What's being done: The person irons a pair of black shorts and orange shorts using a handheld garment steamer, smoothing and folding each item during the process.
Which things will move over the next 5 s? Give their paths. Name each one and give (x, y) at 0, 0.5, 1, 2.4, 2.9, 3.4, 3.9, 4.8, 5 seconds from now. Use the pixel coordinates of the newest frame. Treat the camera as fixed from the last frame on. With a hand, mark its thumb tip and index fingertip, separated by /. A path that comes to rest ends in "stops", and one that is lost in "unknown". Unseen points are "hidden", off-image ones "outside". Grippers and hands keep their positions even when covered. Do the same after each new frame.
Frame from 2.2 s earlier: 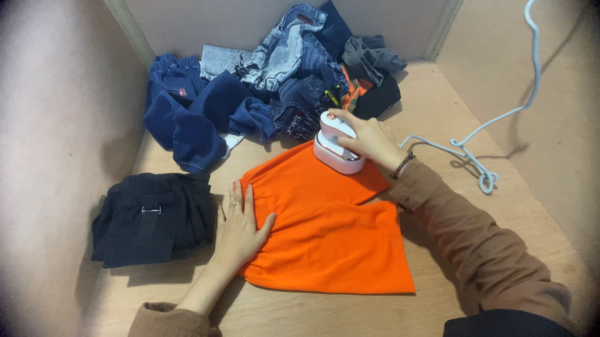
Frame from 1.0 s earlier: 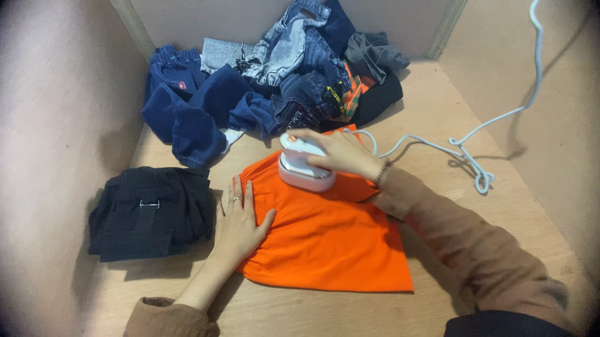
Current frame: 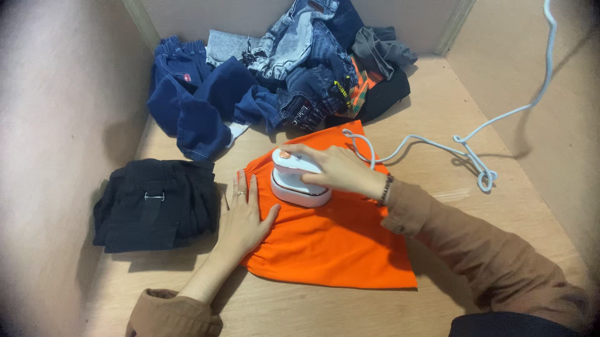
white handheld garment steamer: (300, 179) (298, 155) (356, 147) (340, 140) (344, 142) (434, 173) (457, 186) (432, 171) (429, 175)
orange shorts: (325, 213) (325, 213) (325, 213) (325, 213) (325, 213) (325, 213) (325, 213) (331, 196) (329, 197)
left hand: (277, 207)/(250, 176) (278, 208)/(252, 176) (278, 207)/(252, 176) (277, 206)/(252, 175) (278, 206)/(252, 175) (314, 204)/(302, 170) (346, 195)/(344, 168) (337, 130)/(335, 128) (340, 127)/(337, 127)
right hand: (305, 177)/(286, 148) (298, 147)/(285, 118) (355, 142)/(351, 111) (336, 132)/(337, 105) (341, 135)/(341, 108) (440, 176)/(439, 135) (472, 198)/(481, 148) (446, 179)/(454, 132) (442, 186)/(446, 138)

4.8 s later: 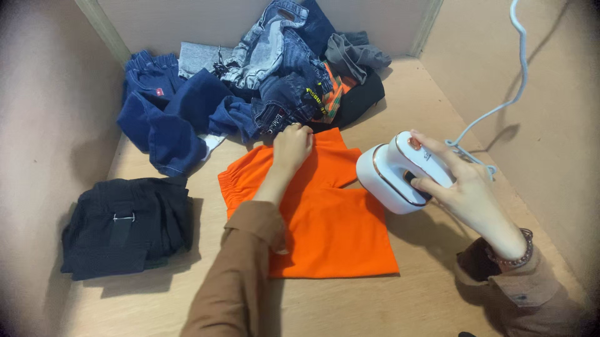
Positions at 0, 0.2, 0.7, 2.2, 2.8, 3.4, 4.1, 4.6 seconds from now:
white handheld garment steamer: (400, 174) (397, 178) (403, 181) (342, 206) (310, 225) (296, 224) (287, 219) (319, 231)
left hand: (312, 136)/(309, 134) (315, 132)/(312, 133) (326, 136)/(328, 121) (343, 280)/(343, 267) (250, 249)/(242, 218) (248, 250)/(235, 214) (254, 258)/(235, 214) (246, 259)/(229, 213)
right hand: (415, 182)/(418, 134) (411, 189)/(411, 141) (418, 192)/(416, 143) (353, 207)/(335, 169) (321, 228)/(295, 192) (307, 229)/(283, 187) (290, 220)/(274, 183) (325, 236)/(306, 194)

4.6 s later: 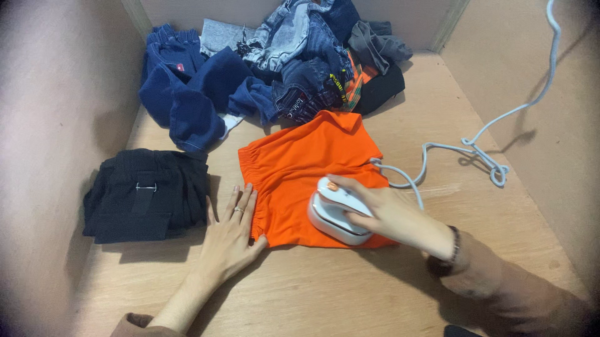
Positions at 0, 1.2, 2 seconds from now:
white handheld garment steamer: (341, 213) (328, 209) (296, 186)
left hand: (263, 236)/(250, 190) (274, 232)/(275, 214) (270, 236)/(252, 196)
right hand: (346, 218)/(330, 176) (335, 212)/(312, 179) (298, 191)/(278, 155)

